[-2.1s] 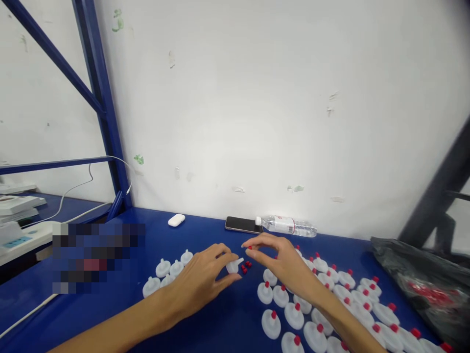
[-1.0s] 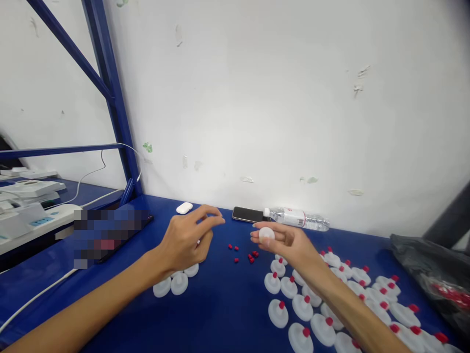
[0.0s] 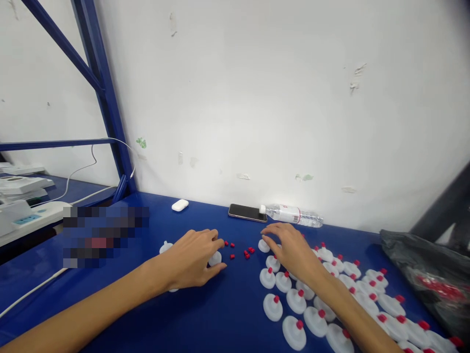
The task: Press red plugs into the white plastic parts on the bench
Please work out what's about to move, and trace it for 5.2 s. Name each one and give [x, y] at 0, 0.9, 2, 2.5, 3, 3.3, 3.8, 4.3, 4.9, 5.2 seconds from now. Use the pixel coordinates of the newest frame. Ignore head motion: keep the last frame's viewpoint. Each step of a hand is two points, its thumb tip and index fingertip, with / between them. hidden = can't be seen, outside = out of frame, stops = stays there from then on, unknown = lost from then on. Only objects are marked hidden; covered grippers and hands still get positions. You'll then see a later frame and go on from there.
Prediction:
white plastic spouted cap: [214, 259] [227, 266] [224, 264] [227, 260] [227, 261] [231, 254] [254, 245] [264, 232] [278, 237] [277, 236]
left hand: [222, 262]/[222, 252] [223, 272]/[234, 267] [223, 271]/[224, 261] [227, 268]/[228, 253] [226, 269]/[230, 255] [236, 265]/[238, 246] [234, 253]/[241, 238] [227, 241]/[234, 240] [229, 246]/[236, 245] [229, 247]/[237, 246]
right hand: [264, 235]/[260, 235] [251, 251]/[246, 256] [246, 272]/[244, 282] [244, 259]/[240, 262] [241, 261]/[236, 259] [241, 255]/[235, 238] [250, 245]/[240, 235] [262, 225]/[252, 225] [273, 219]/[274, 227] [273, 217]/[274, 226]

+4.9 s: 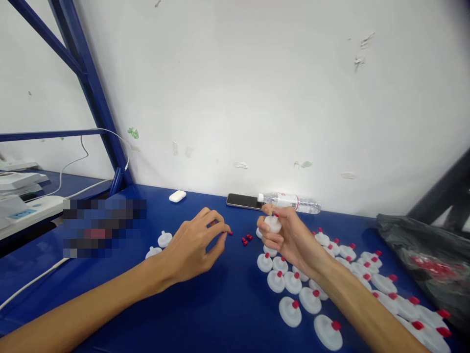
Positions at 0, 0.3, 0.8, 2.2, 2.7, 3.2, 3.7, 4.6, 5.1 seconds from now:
white plastic spouted cap: [272, 224] [272, 222] [251, 228] [257, 235] hidden hidden hidden hidden hidden
white plastic spouted cap: hidden hidden hidden hidden [215, 257] [217, 256] [222, 251] [227, 245] [230, 243]
small red plug: hidden hidden hidden hidden hidden hidden hidden [252, 231] [242, 240]
left hand: [224, 234]/[232, 233] [224, 235]/[232, 234] [236, 247]/[238, 211] [205, 227]/[200, 222] [226, 237]/[224, 242] [223, 259]/[230, 247] [223, 256]/[238, 242] [230, 254]/[239, 234] [234, 254]/[242, 229]
right hand: [268, 206]/[269, 214] [268, 204]/[269, 213] [238, 237]/[232, 222] [251, 226]/[248, 233] [253, 234]/[251, 244] [258, 234]/[255, 240] [253, 239]/[249, 248] [253, 233]/[246, 231] [239, 240]/[242, 239]

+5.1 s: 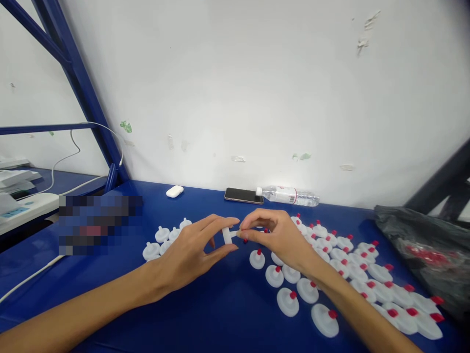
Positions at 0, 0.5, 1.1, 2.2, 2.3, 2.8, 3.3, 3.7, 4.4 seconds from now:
white plastic spouted cap: [228, 236] [227, 238] [250, 227] [266, 203] [268, 202] [263, 207] [260, 225] hidden hidden
white plastic spouted cap: [185, 225] [185, 225] [185, 225] [185, 225] [185, 225] [185, 225] [185, 225] [190, 220] [201, 213]
left hand: [233, 247]/[240, 223] [233, 249]/[236, 230] [204, 216]/[223, 210] [186, 189]/[199, 194] [188, 191]/[200, 195] [191, 194]/[202, 199] [203, 206]/[200, 206] [203, 220]/[197, 218] [207, 215]/[212, 207]
right hand: [237, 233]/[240, 233] [243, 236]/[236, 209] [246, 225]/[242, 213] [264, 199]/[257, 194] [264, 200]/[257, 193] [256, 205]/[251, 198] [254, 213]/[253, 223] [253, 233]/[248, 242] [250, 223]/[249, 236]

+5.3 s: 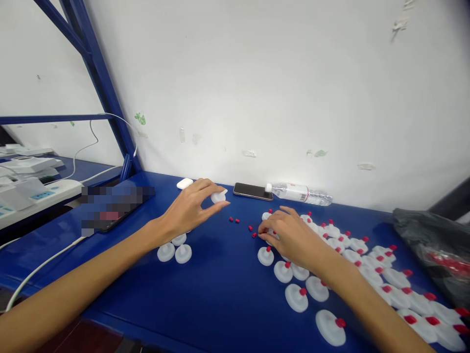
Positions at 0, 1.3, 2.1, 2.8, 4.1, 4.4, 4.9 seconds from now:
white plastic spouted cap: [219, 197] [238, 227] [286, 197] [268, 217] hidden hidden hidden
white plastic spouted cap: hidden hidden hidden hidden [211, 238] [223, 222] [229, 204]
small red plug: [259, 234] [249, 231] hidden hidden hidden hidden hidden
small red plug: hidden hidden [257, 233] [257, 233] hidden hidden [252, 211]
left hand: [227, 203]/[226, 192] [244, 238]/[247, 219] [227, 220]/[239, 209] [198, 209]/[187, 209] [216, 242]/[224, 234] [226, 229]/[232, 225] [232, 213]/[237, 198]
right hand: [263, 232]/[261, 237] [246, 238]/[239, 213] [278, 194]/[271, 187] [263, 210]/[261, 212] [256, 233]/[256, 238] [260, 233]/[260, 233] [258, 212]/[252, 210]

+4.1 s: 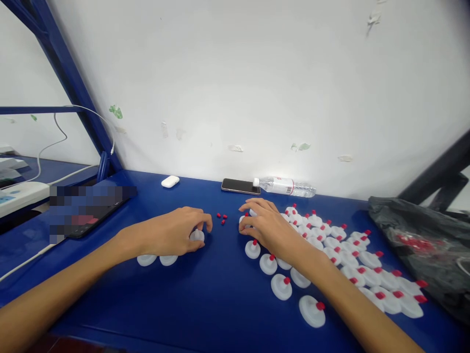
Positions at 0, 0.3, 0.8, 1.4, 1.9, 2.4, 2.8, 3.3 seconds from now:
white plastic spouted cap: [197, 236] [208, 220] [212, 201] [220, 213] [221, 214] [226, 233] [224, 224] [261, 197]
left hand: [202, 240]/[211, 231] [212, 226]/[218, 222] [216, 210]/[221, 194] [221, 225]/[225, 207] [220, 224]/[224, 206] [227, 241]/[231, 226] [227, 233]/[227, 219] [206, 223]/[219, 209]
right hand: [243, 229]/[243, 233] [246, 228]/[246, 228] [242, 207]/[236, 206] [231, 219]/[233, 219] [231, 217]/[234, 215] [229, 234]/[226, 212] [240, 224]/[234, 219] [257, 212]/[249, 191]

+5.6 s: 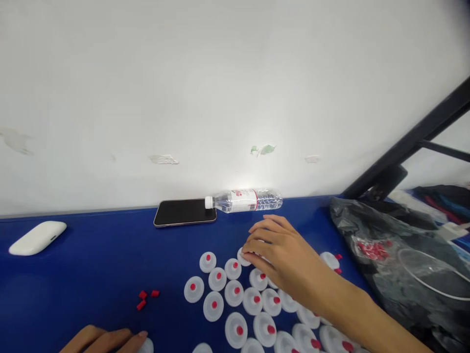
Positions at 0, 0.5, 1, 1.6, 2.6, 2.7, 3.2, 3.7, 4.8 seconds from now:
small red plug: hidden [246, 262] [243, 263] hidden outside outside outside hidden hidden
right hand: [246, 253]/[244, 259] [249, 252]/[246, 257] [252, 258]/[249, 269] [253, 255]/[250, 271] outside outside unknown

